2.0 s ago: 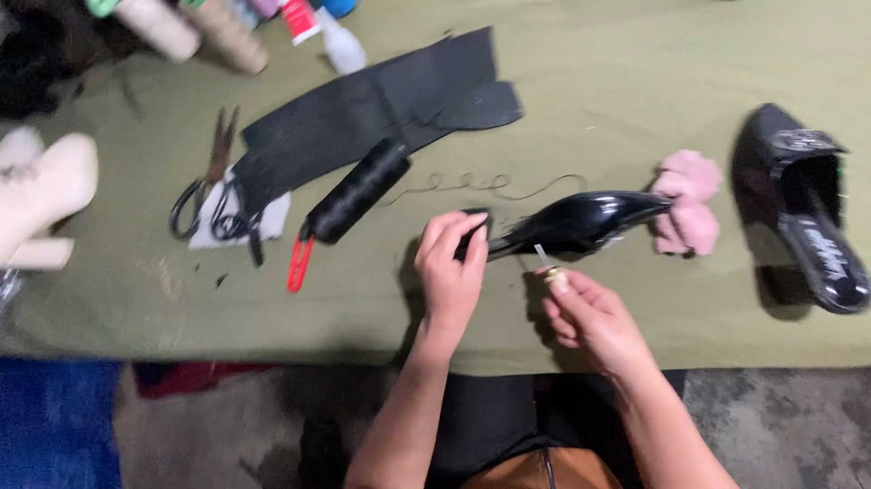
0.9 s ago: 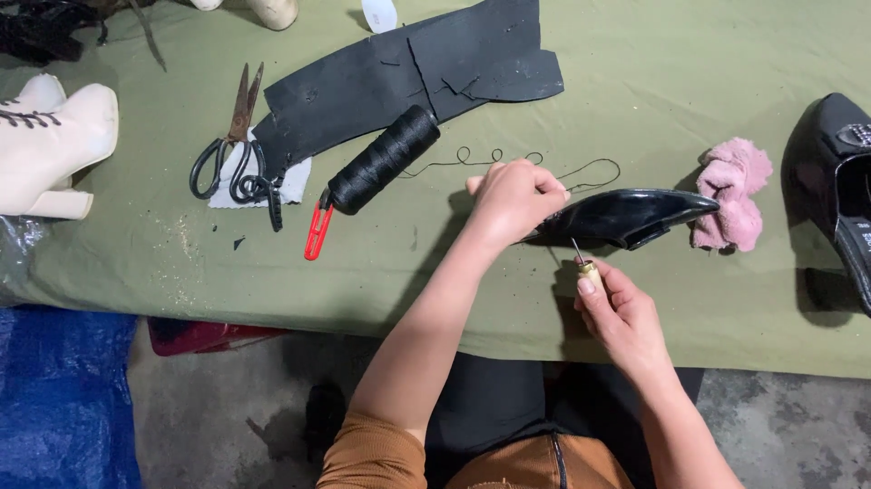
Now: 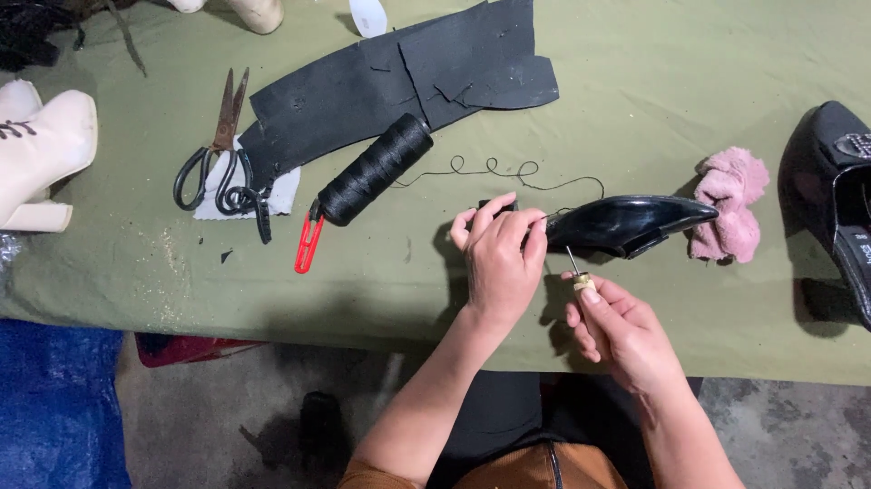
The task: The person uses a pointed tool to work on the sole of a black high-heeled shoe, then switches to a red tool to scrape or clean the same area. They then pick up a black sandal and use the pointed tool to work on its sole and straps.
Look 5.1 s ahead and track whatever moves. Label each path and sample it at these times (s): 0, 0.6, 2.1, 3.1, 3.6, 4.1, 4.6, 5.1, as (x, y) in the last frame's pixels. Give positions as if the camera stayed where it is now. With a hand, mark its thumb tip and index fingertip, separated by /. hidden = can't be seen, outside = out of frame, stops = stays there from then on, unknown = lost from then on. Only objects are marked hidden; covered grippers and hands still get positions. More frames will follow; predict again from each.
black patent high-heeled mule: (606, 227) (603, 236) (621, 220) (615, 218) (615, 219) (621, 222) stops
wooden-handled awl: (581, 278) (578, 284) (588, 287) (591, 281) (585, 281) (587, 279) (588, 278) (598, 272)
loose strand of black thread: (517, 171) (517, 171) (529, 168) (529, 170) (530, 171) (532, 175) (533, 174) (539, 171)
left hand: (539, 221)/(541, 219) (551, 230)/(555, 232) (563, 222)/(573, 228) (556, 225)/(561, 222) (557, 226)/(561, 226) (566, 217)/(570, 220) (556, 213)/(563, 208) (550, 203)/(556, 199)

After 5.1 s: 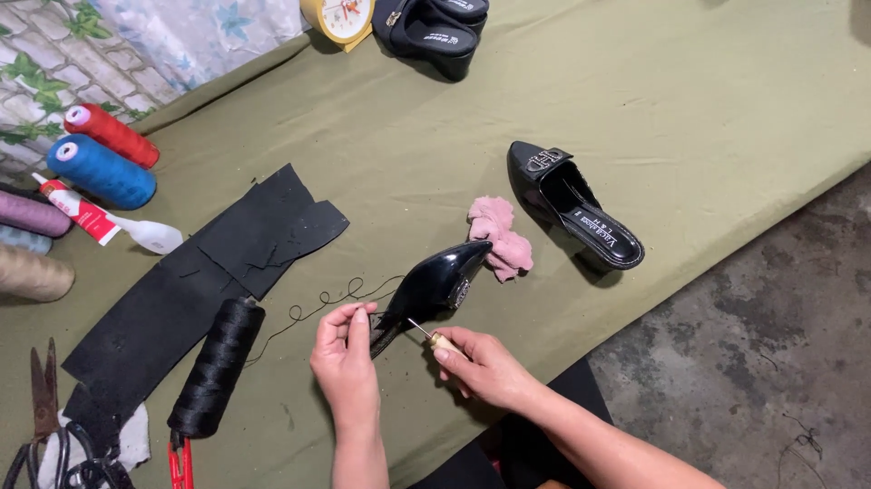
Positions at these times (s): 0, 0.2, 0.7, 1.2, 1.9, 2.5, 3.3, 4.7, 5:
left hand: (360, 314)/(363, 308) (345, 312)/(345, 306) (340, 321)/(316, 298) (401, 339)/(386, 311) (388, 333)/(386, 314) (387, 329)/(387, 315) (388, 331)/(386, 315) (394, 322)/(378, 300) (392, 328)/(383, 304)
right hand: (436, 350)/(425, 350) (438, 346)/(425, 341) (440, 349)/(426, 344) (439, 344)/(425, 328) stops

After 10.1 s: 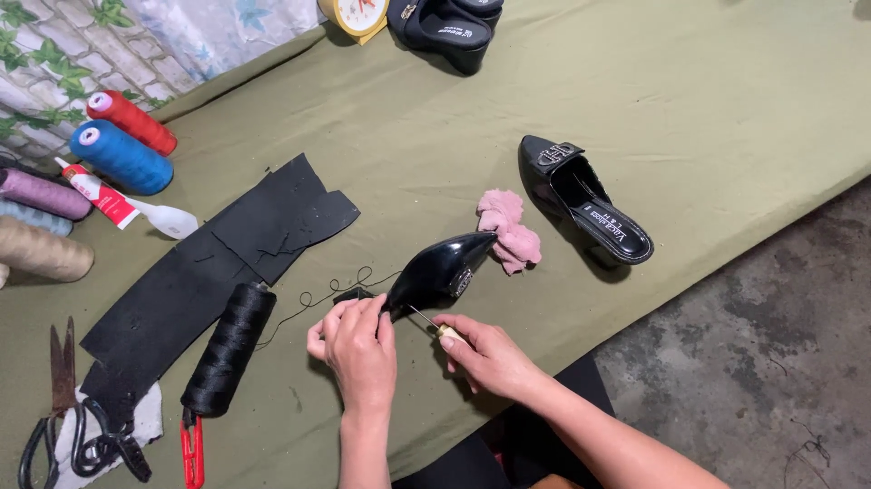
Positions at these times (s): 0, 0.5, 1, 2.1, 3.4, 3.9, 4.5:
black patent high-heeled mule: (425, 278) (424, 279) (425, 280) (410, 291) (416, 263) (414, 267) (414, 277)
wooden-handled awl: (442, 330) (442, 332) (447, 336) (440, 338) (431, 305) (421, 304) (422, 315)
left hand: (382, 314)/(384, 298) (385, 313)/(384, 300) (384, 313)/(384, 301) (374, 316)/(371, 301) (374, 275)/(379, 265) (378, 282)/(380, 272) (380, 300)/(380, 289)
right hand: (444, 338)/(430, 325) (444, 339)/(430, 326) (451, 345)/(435, 331) (442, 348)/(432, 330) (434, 308)/(422, 293) (426, 306)/(411, 293) (428, 318)/(414, 302)

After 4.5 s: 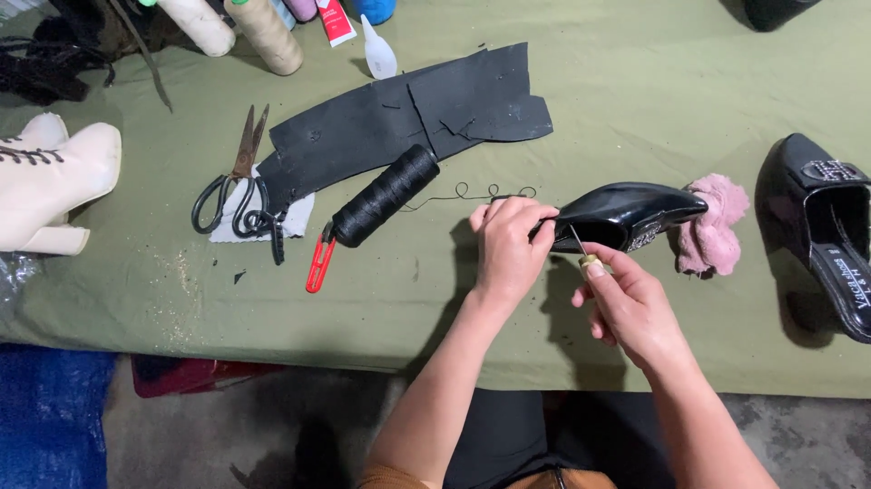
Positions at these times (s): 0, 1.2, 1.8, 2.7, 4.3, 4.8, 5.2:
black patent high-heeled mule: (599, 220) (598, 228) (600, 229) (626, 232) (620, 238) (610, 234) (617, 230)
wooden-handled awl: (588, 261) (589, 273) (585, 267) (598, 281) (589, 306) stops
left hand: (548, 225)/(556, 215) (545, 233)/(553, 235) (548, 235)/(557, 233) (570, 230)/(578, 229) (558, 237)/(581, 229) (556, 237)/(572, 226) (562, 239)/(566, 213)
right hand: (597, 266)/(583, 245) (589, 284)/(580, 253) (585, 282)/(580, 252) (598, 284)/(588, 258) (587, 315)/(580, 289) (589, 312)/(579, 284) (588, 309)/(577, 282)

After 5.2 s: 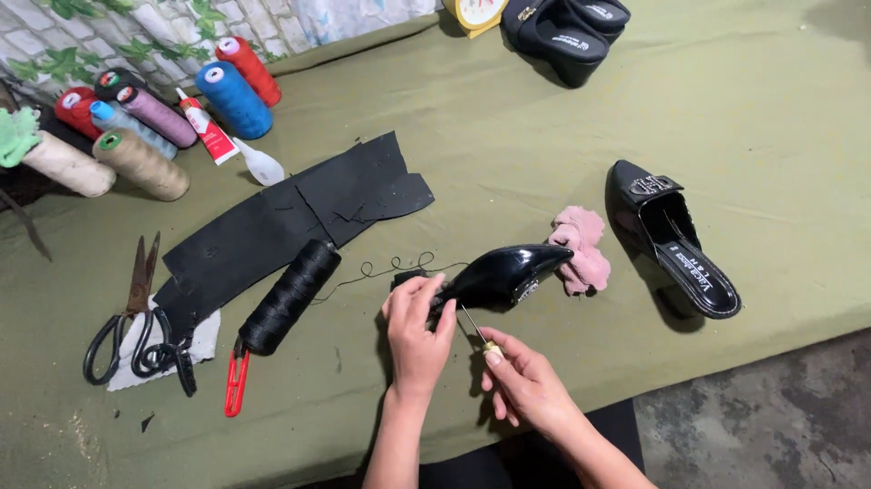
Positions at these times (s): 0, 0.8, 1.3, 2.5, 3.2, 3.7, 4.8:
black patent high-heeled mule: (487, 280) (481, 282) (480, 282) (487, 271) (471, 248) (471, 279) (458, 282)
wooden-handled awl: (489, 348) (486, 347) (484, 346) (496, 345) (523, 348) (501, 332) (477, 301)
left hand: (447, 298)/(439, 276) (403, 314)/(389, 296) (402, 316)/(388, 299) (442, 282)/(447, 271) (424, 286)/(402, 226) (430, 338)/(419, 299) (413, 297)/(415, 263)
right hand: (489, 355)/(479, 330) (487, 355)/(476, 331) (485, 355)/(474, 331) (496, 355)/(484, 330) (526, 360)/(512, 329) (505, 336)/(488, 321) (485, 318)/(479, 292)

